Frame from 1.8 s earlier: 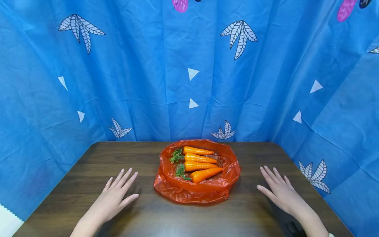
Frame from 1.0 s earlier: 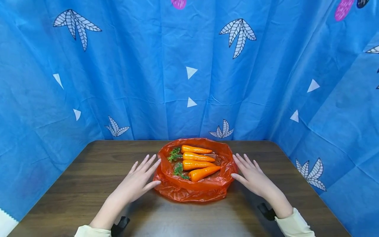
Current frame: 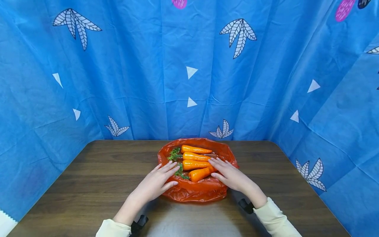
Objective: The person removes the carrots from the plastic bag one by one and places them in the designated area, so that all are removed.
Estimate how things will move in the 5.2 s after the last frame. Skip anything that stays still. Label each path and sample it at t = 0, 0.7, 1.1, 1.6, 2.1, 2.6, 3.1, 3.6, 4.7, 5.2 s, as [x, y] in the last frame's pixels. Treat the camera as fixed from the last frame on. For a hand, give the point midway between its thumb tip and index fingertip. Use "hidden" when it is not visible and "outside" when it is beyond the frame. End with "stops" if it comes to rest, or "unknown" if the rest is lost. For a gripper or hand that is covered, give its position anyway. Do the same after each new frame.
orange carrot with green leaves: [201, 173] [201, 173] [199, 175] [199, 176] [200, 176] [202, 174] [206, 167] [199, 167] [183, 205] [182, 208]
left hand: [178, 177] [170, 180] [168, 180] [167, 179] stops
right hand: [210, 170] [203, 175] [202, 176] [201, 177] [201, 177] [205, 174] [209, 168] [202, 170] [183, 206] [182, 209]

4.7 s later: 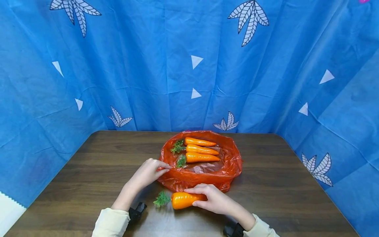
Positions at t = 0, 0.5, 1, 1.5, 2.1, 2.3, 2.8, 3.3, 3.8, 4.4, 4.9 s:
right hand: [187, 200] [186, 203] [187, 205] [187, 205] [186, 206] [186, 204] [188, 199] [194, 189] [197, 175] [201, 156] [200, 153]

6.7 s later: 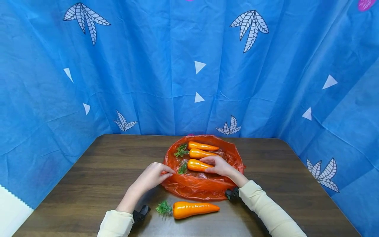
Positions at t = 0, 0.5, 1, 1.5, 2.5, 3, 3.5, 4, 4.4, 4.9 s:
orange carrot with green leaves: [200, 166] [200, 165] [202, 163] [204, 158] [206, 166] [201, 179] [194, 202] [191, 224] [188, 231] [188, 228]
right hand: [201, 167] [202, 166] [204, 163] [208, 160] [210, 167] [206, 181] [198, 202] [195, 225] [191, 231] [190, 230]

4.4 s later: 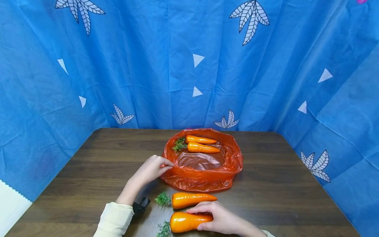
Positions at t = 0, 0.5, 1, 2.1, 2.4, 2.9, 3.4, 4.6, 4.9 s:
right hand: [191, 222] [189, 221] [189, 221] [201, 200] [209, 179] [212, 156] [210, 149] [205, 147] [205, 149]

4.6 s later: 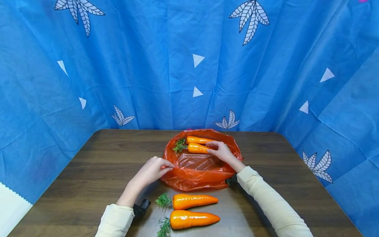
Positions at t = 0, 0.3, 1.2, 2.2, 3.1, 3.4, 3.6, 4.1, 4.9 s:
orange carrot with green leaves: [201, 149] [200, 150] [200, 151] [202, 146] [206, 138] [208, 143] [208, 149] [209, 163] [231, 186]
right hand: [206, 148] [206, 149] [205, 152] [208, 148] [214, 141] [216, 147] [218, 153] [219, 167] [242, 187]

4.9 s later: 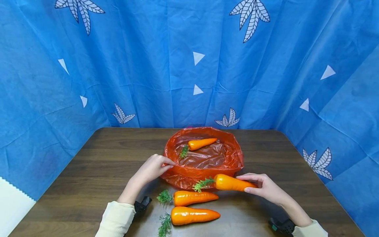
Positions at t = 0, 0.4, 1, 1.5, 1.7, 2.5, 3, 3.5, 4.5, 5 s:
orange carrot with green leaves: [231, 184] [241, 189] [244, 194] [242, 196] stops
right hand: [242, 185] [253, 190] [254, 194] [253, 196] [253, 196] [253, 192] [257, 186] [255, 170] [204, 123] [196, 128]

